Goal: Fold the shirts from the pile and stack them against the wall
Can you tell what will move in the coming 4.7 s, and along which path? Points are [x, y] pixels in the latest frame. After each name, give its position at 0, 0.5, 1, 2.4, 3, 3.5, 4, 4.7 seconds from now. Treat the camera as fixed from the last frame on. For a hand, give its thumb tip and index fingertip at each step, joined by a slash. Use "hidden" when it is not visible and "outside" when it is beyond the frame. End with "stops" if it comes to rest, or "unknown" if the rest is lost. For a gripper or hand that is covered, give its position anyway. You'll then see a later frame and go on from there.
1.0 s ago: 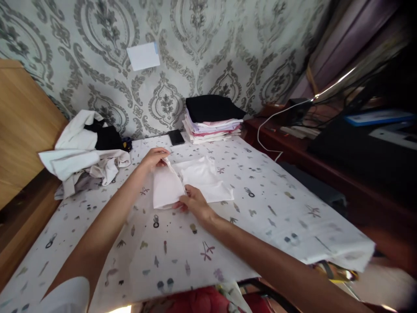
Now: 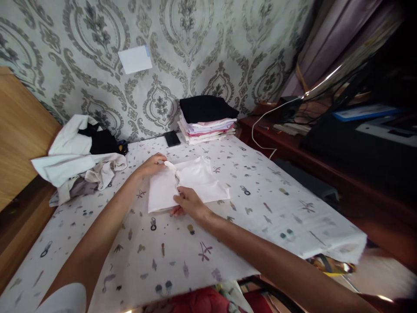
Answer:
left hand: [167, 166]/[168, 164] [168, 163]/[165, 166] [169, 163]/[167, 167] [148, 172]/[149, 171] [153, 172]/[150, 170] [153, 175]/[149, 171] [154, 174]/[149, 168] [152, 173]/[145, 171]
right hand: [171, 197]/[176, 196] [176, 196]/[170, 191] [177, 200]/[171, 189] [157, 219]/[149, 212] [156, 184]/[164, 170] stops

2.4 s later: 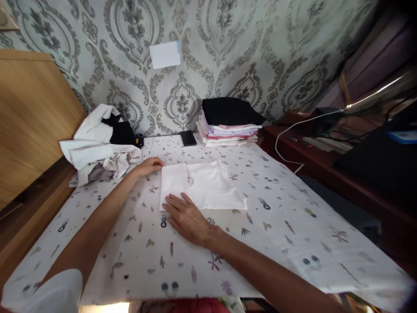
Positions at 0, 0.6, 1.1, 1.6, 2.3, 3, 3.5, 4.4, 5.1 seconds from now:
white shirt: [199, 186] [200, 187] [200, 187] [200, 187] [200, 187] [198, 187] [200, 186] [216, 184] [212, 183]
left hand: [162, 168]/[163, 168] [168, 170]/[165, 166] [167, 172]/[164, 167] [169, 171]/[164, 165] [166, 170]/[160, 167] [158, 213]/[157, 213] [171, 173]/[165, 174] [209, 168]/[207, 160] [213, 171]/[209, 159]
right hand: [168, 217]/[161, 208] [170, 182]/[178, 169] [169, 182]/[178, 169] [170, 183]/[177, 169] [170, 183]/[177, 170] [168, 181]/[169, 172] [175, 182]/[177, 171] [200, 164]/[201, 156] [218, 161]/[206, 164]

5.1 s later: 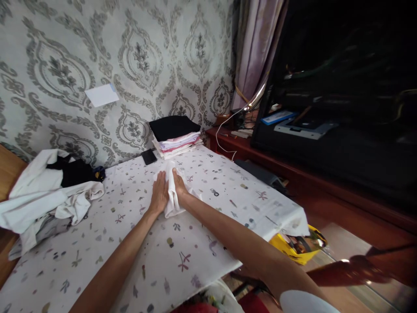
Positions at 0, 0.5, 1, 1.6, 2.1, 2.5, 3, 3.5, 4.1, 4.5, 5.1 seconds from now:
white shirt: [172, 191] [178, 189] [180, 191] [179, 191] [181, 192] [179, 191] [177, 190] [177, 193] [177, 191] [170, 193] [168, 205]
left hand: [169, 181]/[166, 172] [178, 183]/[172, 173] [180, 181]/[179, 175] [182, 164]/[179, 169] [181, 174]/[183, 168] [186, 184]/[186, 178] [190, 195]/[191, 184] [183, 174]/[185, 169] [167, 189]/[166, 185] [161, 194]/[165, 173] [156, 205]/[164, 178]
right hand: [169, 171]/[163, 177] [186, 170]/[174, 170] [189, 185]/[187, 184] [187, 200]/[186, 204] [206, 185]/[200, 186] [202, 199]/[198, 196] [202, 198]/[200, 199] [190, 199]/[192, 205] [184, 183]/[185, 179] [178, 176]/[173, 186] [181, 183]/[173, 188]

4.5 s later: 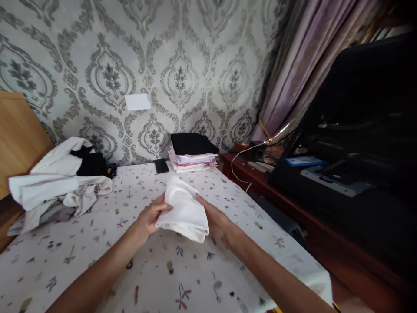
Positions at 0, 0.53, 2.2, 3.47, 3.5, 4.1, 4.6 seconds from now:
white shirt: [184, 210] [180, 224] [192, 138] stops
left hand: [173, 209]/[179, 187] [168, 220]/[177, 191] [160, 206]/[166, 205] [112, 177]/[115, 173] [112, 178]/[115, 174] [94, 164]/[95, 156] [70, 176]/[68, 161]
right hand: [193, 194]/[184, 203] [195, 203]/[184, 205] [194, 135]/[195, 136] [183, 153]/[182, 152] [182, 156]/[181, 156] [149, 191]/[147, 194] [94, 165]/[96, 164]

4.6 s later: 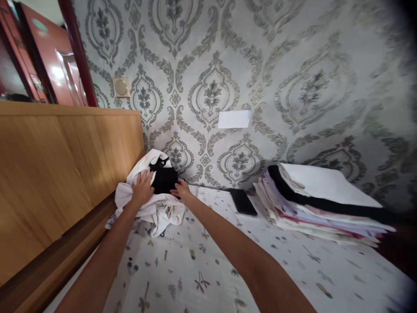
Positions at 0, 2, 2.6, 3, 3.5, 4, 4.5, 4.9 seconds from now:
black sleeveless top: [165, 180] [205, 312] [198, 307] outside outside outside outside outside
left hand: [150, 187]/[152, 172] [166, 239]/[168, 234] [163, 258]/[164, 242] [180, 299]/[181, 284] [201, 287]/[189, 260] [192, 244]/[181, 237] outside/[176, 258] outside/[161, 277]
right hand: [172, 182]/[173, 180] outside/[265, 299] outside [363, 298]/[371, 297] outside outside outside unknown

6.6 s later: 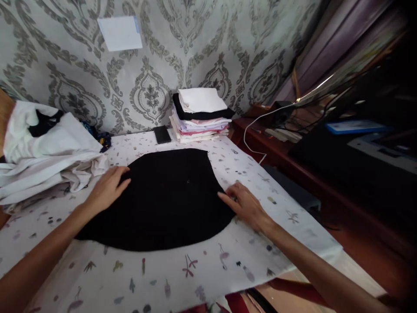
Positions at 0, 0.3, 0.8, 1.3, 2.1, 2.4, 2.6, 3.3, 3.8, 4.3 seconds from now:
black sleeveless top: [166, 199] [165, 197] [160, 197] [167, 206] [172, 203] [173, 205] [174, 204] [171, 204] [174, 201] [170, 202]
left hand: [130, 180]/[130, 174] [176, 262]/[184, 237] [213, 209]/[209, 187] [164, 273]/[180, 254] [102, 184]/[103, 182] [92, 179]/[102, 175] [94, 183]/[97, 178] [87, 179]/[90, 177] [95, 186]/[90, 187] [59, 237]/[72, 231]
right hand: [219, 192]/[227, 199] [234, 207]/[249, 216] [203, 192]/[197, 184] [201, 195]/[197, 182] [108, 257]/[100, 237] [106, 259]/[99, 241] [104, 259]/[97, 241] [104, 176]/[97, 160] [103, 178]/[101, 178] [105, 177]/[101, 175]

